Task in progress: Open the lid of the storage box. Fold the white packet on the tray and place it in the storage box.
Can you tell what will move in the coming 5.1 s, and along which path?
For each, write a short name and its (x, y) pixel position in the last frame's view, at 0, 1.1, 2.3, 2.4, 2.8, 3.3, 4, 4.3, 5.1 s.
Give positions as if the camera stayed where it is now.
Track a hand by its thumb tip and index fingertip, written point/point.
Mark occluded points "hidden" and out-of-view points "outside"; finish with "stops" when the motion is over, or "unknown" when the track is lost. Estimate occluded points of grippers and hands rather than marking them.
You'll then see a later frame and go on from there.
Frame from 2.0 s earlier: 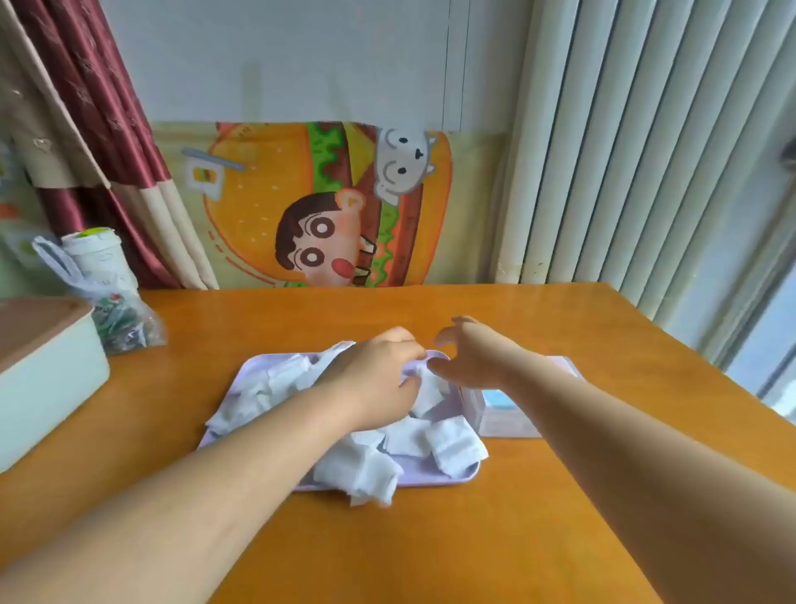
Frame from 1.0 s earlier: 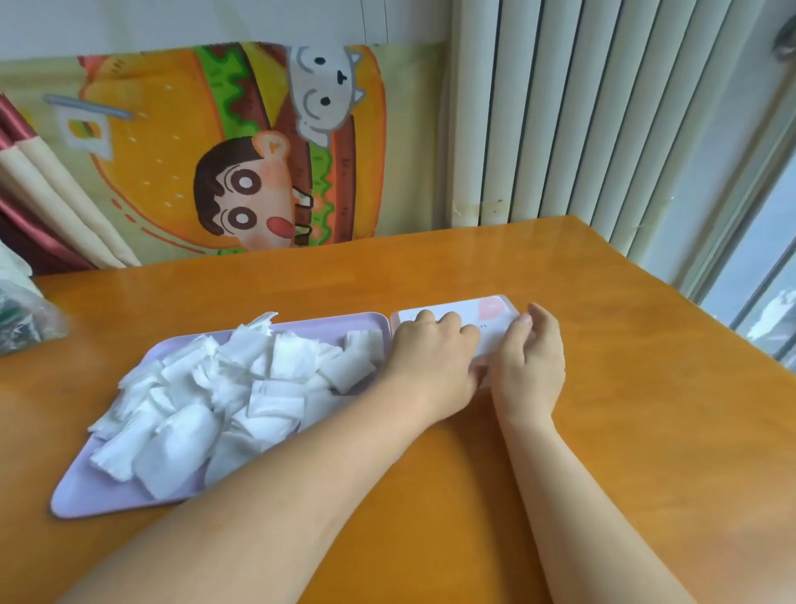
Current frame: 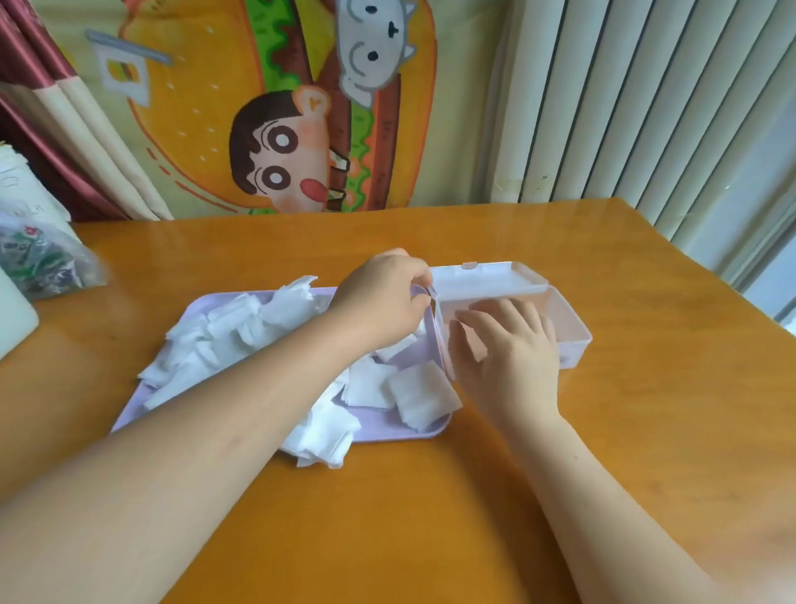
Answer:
clear plastic storage box with hinged lid: (516, 311) (500, 343) stops
stack of white cotton pads: (423, 395) (397, 380) (396, 356) (396, 357) (388, 366) (393, 368) (393, 371) (395, 371) (427, 323)
white cotton pad: hidden hidden (402, 416) (402, 416) (402, 416) (402, 416) (402, 416) (402, 416) (414, 399)
left hand: (418, 291)/(428, 284) (397, 389)/(391, 361) (362, 362)/(371, 333) (367, 364)/(372, 338) (360, 353)/(375, 344) (370, 358)/(382, 357) (374, 371)/(370, 339) (371, 365)/(379, 350) (414, 396)/(407, 351)
right hand: (467, 318)/(465, 322) (420, 374)/(405, 343) (402, 348)/(401, 337) (402, 352)/(396, 327) (396, 354)/(390, 355) (401, 351)/(398, 352) (388, 361)/(400, 359) (390, 358)/(404, 361) (440, 317)/(447, 339)

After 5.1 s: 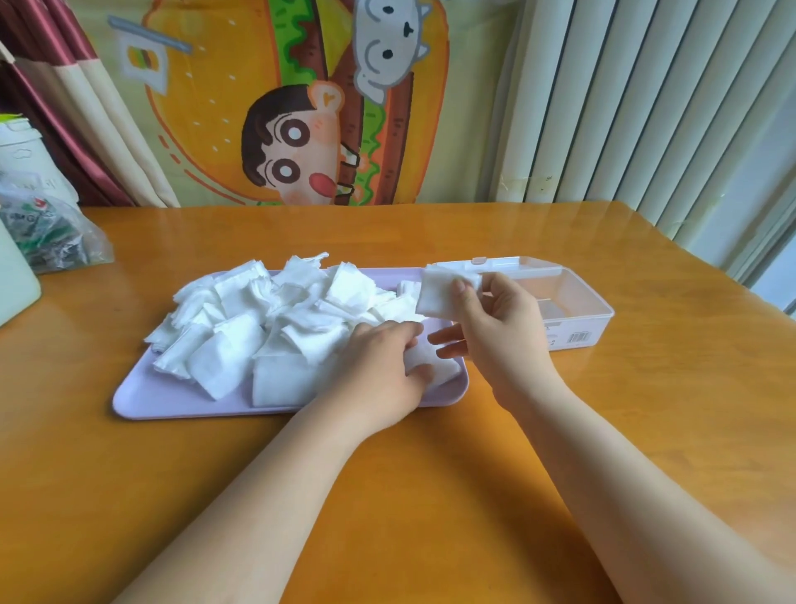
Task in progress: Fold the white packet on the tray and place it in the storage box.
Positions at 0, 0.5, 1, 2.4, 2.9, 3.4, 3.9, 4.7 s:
stack of white cotton pads: (446, 293) (433, 303) (419, 333) (411, 332) (404, 334) (408, 320) (425, 303) (420, 305)
white cotton pad: (433, 366) (382, 318) (395, 332) (402, 337) (399, 338) (406, 324) hidden hidden
left hand: (433, 363)/(424, 322) (384, 322)/(387, 304) (391, 322)/(395, 303) (397, 331)/(395, 295) (390, 328)/(388, 296) (398, 333)/(402, 321) (379, 353)/(381, 343) (376, 347)/(381, 346)
right hand: (462, 281)/(467, 307) (446, 293)/(457, 321) (417, 320)/(401, 331) (429, 309)/(411, 325) (422, 306)/(407, 329) (414, 340)/(401, 315) (437, 315)/(444, 327) (429, 312)/(428, 303)

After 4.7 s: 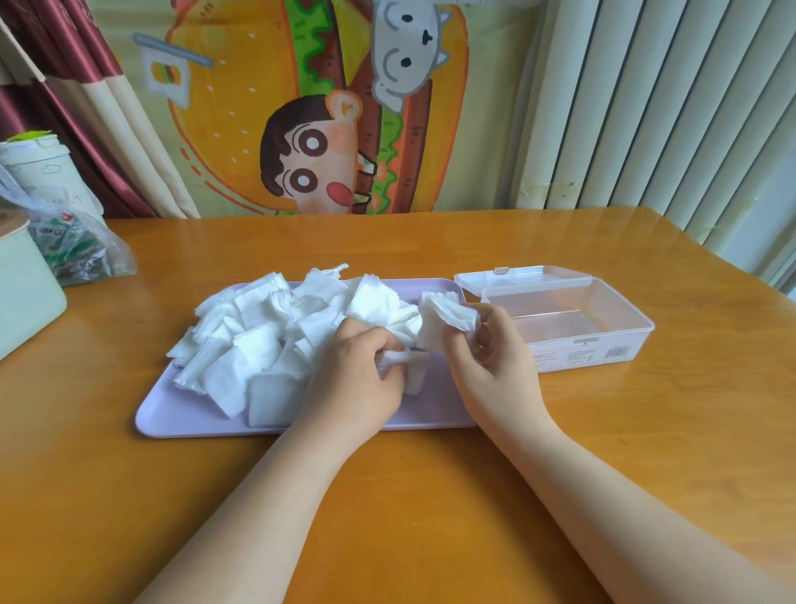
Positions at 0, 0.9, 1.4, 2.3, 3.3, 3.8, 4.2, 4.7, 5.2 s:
stack of white cotton pads: (445, 320) (452, 311) (436, 333) (433, 332) (449, 330) (450, 332) (453, 324) (436, 342) (432, 349)
white cotton pad: (405, 367) (423, 344) (426, 348) (426, 336) hidden hidden hidden hidden hidden
white cotton pad: hidden hidden hidden hidden (404, 379) (404, 384) (397, 347) (420, 357) (424, 353)
left hand: (399, 363)/(404, 362) (410, 337)/(412, 295) (416, 341)/(410, 297) (433, 347)/(433, 342) (389, 361)/(406, 344) (396, 386)/(399, 365) (388, 356)/(401, 324) (407, 356)/(414, 336) (409, 342)/(413, 333)
right hand: (455, 328)/(454, 318) (457, 330)/(454, 323) (447, 328)/(430, 334) (418, 333)/(427, 309) (450, 347)/(451, 325) (449, 342)/(453, 325) (452, 334)/(456, 318) (443, 339)/(430, 330) (425, 374)/(423, 320)

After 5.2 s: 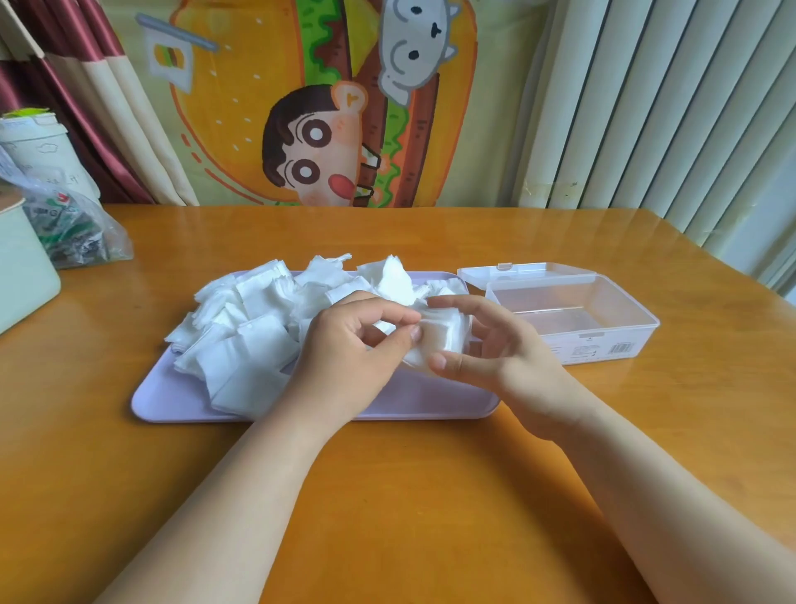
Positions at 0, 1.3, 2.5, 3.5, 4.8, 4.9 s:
stack of white cotton pads: (439, 338) (430, 361) (433, 357) (437, 355) (562, 274) (545, 290)
left hand: (415, 330)/(420, 321) (443, 378)/(449, 324) (429, 384)/(412, 365) (421, 365)/(412, 329) (507, 294)/(507, 286) (509, 299)/(509, 290)
right hand: (432, 362)/(430, 309) (444, 321)/(437, 306) (431, 374)/(425, 323) (445, 371)/(432, 298) (548, 281)/(576, 295) (531, 301)/(557, 301)

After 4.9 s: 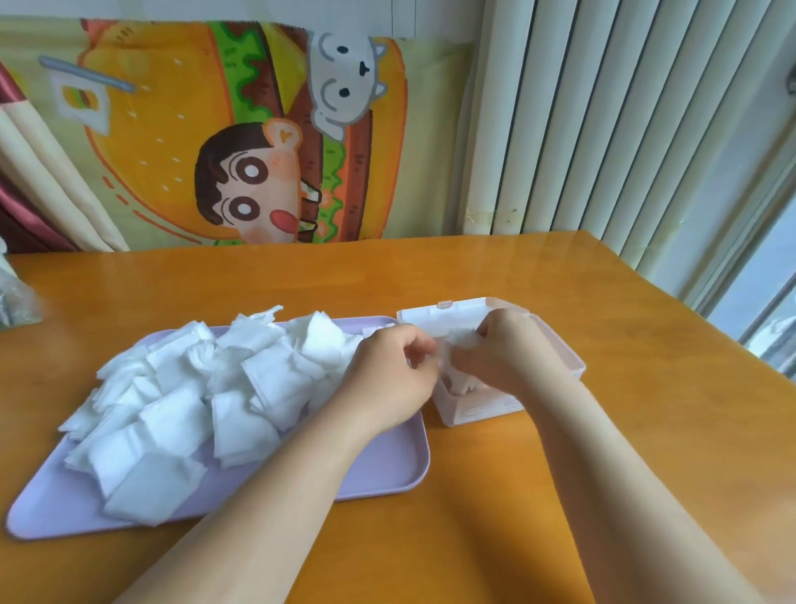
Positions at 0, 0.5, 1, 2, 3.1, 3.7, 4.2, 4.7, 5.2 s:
stack of white cotton pads: hidden hidden hidden (358, 356) (392, 323) (371, 353) (355, 369) (347, 378) (345, 379)
white cotton pad: hidden hidden hidden hidden (347, 352) (323, 369) (339, 376) (343, 383) (343, 385)
left hand: (436, 354)/(437, 345) (428, 360)/(430, 354) (391, 379)/(403, 370) (349, 358)/(350, 327) (352, 356)/(330, 386) (310, 359)/(320, 363) (327, 385)/(334, 389) (326, 384)/(322, 380) (332, 381)/(322, 361)
right hand: (460, 352)/(484, 353) (450, 350)/(472, 362) (470, 323)/(466, 335) (356, 357)/(358, 338) (405, 322)/(389, 311) (379, 348)/(365, 350) (359, 373)/(343, 365) (374, 378)/(346, 377) (353, 378)/(336, 372)

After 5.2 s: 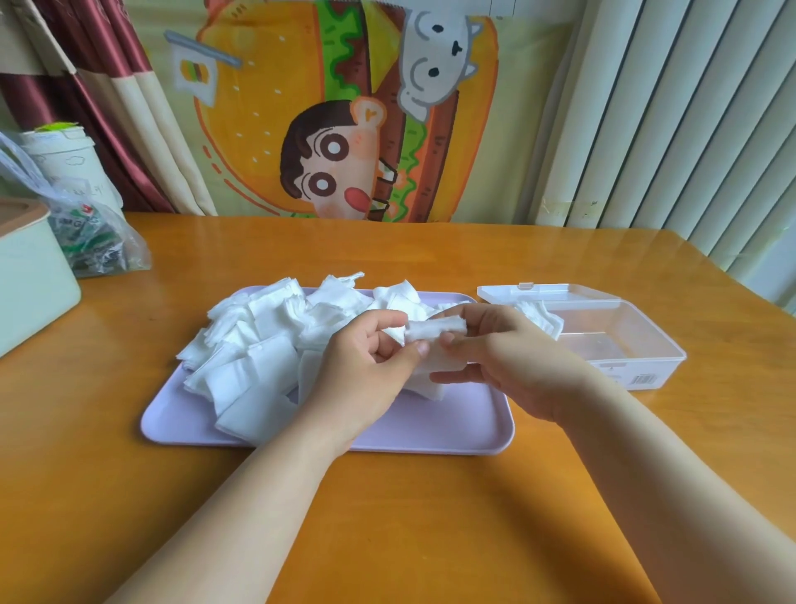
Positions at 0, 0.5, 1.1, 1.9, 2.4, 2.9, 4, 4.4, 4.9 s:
stack of white cotton pads: (435, 341) (430, 348) (472, 346) (464, 359) (446, 374) (447, 377) (442, 380) (443, 379) (447, 360)
white cotton pad: hidden hidden hidden (434, 386) (438, 383) (444, 382) (442, 385) (441, 383) (447, 365)
left hand: (424, 340)/(415, 320) (416, 344)/(425, 348) (416, 378)/(415, 390) (427, 387)/(440, 348) (430, 384)/(428, 347) (440, 373)/(431, 365) (434, 376)/(425, 366) (438, 397)/(432, 380) (445, 370)/(440, 356)
right hand: (443, 341)/(425, 334) (424, 332)/(419, 327) (482, 351)/(478, 345) (473, 370)/(467, 349) (465, 375)/(445, 356) (463, 369)/(449, 354) (457, 369)/(448, 349) (455, 398)/(450, 351) (461, 368)/(466, 318)

